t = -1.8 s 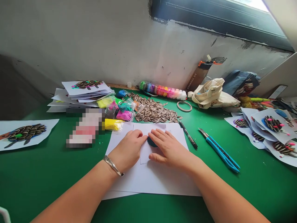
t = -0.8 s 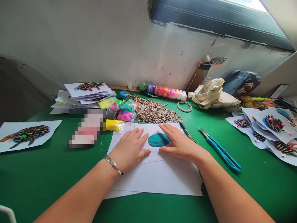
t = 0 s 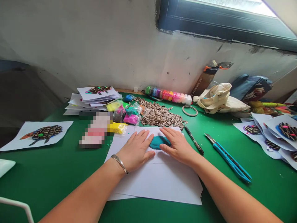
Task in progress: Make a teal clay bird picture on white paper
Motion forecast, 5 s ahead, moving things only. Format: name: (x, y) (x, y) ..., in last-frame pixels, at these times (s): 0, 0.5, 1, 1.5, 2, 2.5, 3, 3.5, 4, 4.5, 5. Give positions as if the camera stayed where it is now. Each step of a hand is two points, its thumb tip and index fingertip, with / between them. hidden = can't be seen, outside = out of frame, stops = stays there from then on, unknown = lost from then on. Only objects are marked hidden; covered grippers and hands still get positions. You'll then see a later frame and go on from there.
right hand: (160, 145)/(159, 129) (163, 141)/(161, 127) (164, 143)/(162, 128) (164, 145)/(162, 129) (168, 141)/(166, 127) (173, 135)/(168, 128) (172, 144)/(166, 137) (177, 156)/(169, 147) (175, 157)/(167, 152) (175, 159)/(167, 149) (157, 166)/(154, 139)

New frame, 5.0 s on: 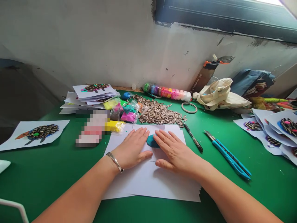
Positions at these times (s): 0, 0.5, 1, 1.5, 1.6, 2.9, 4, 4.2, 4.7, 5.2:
right hand: (154, 164)/(151, 138) (147, 165)/(144, 141) (147, 163)/(144, 141) stops

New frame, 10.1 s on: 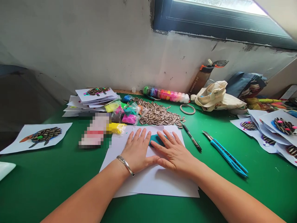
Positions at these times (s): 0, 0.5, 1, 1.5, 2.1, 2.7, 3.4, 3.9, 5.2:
small white paper card: (153, 150) (153, 150) (153, 150) (153, 150) (153, 150) (153, 150) (153, 150) (153, 150) (156, 140)
right hand: (156, 161)/(151, 143) (156, 160)/(152, 141) (156, 159)/(155, 138) (158, 153)/(159, 135) (163, 145)/(164, 130) (163, 147)/(162, 131) (153, 163)/(148, 145) (155, 161)/(150, 145) (182, 129)/(176, 130)

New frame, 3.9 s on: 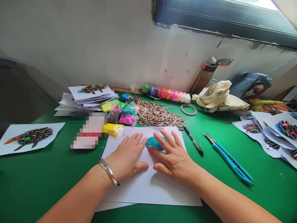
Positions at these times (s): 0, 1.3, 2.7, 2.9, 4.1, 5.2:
small white paper card: (149, 152) (156, 144) (153, 147) stops
single striped sunflower seed: hidden (179, 127) (163, 136) (162, 136) (165, 138) (169, 140)
left hand: (146, 164)/(147, 140) (160, 166)/(161, 142) (162, 173)/(164, 149) stops
right hand: (154, 166)/(149, 149) (183, 132)/(177, 133) (167, 134)/(162, 136) (166, 134)/(161, 137) (170, 137)/(166, 140) (172, 140)/(169, 143)

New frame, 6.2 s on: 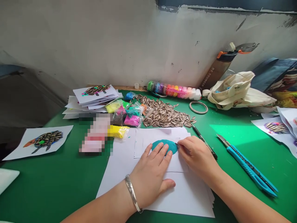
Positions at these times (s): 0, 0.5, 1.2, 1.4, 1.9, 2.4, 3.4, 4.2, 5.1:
single striped sunflower seed: (177, 144) (179, 143) (174, 142) (174, 142) (172, 141) (172, 139) (174, 147) (177, 149) (176, 146)
left hand: (177, 183)/(174, 155) (176, 185)/(174, 156) (177, 183)/(173, 155) (176, 179)/(172, 153) (174, 177)/(170, 152) (175, 179)/(169, 151) (173, 179)/(168, 151) (166, 171)/(170, 151) (166, 171)/(170, 151)
right hand: (180, 145)/(178, 148) (183, 143)/(180, 145) (177, 143)/(174, 142) (178, 143)/(175, 142) (175, 140)/(173, 140) (173, 139)/(173, 139) (181, 147)/(178, 148) stops

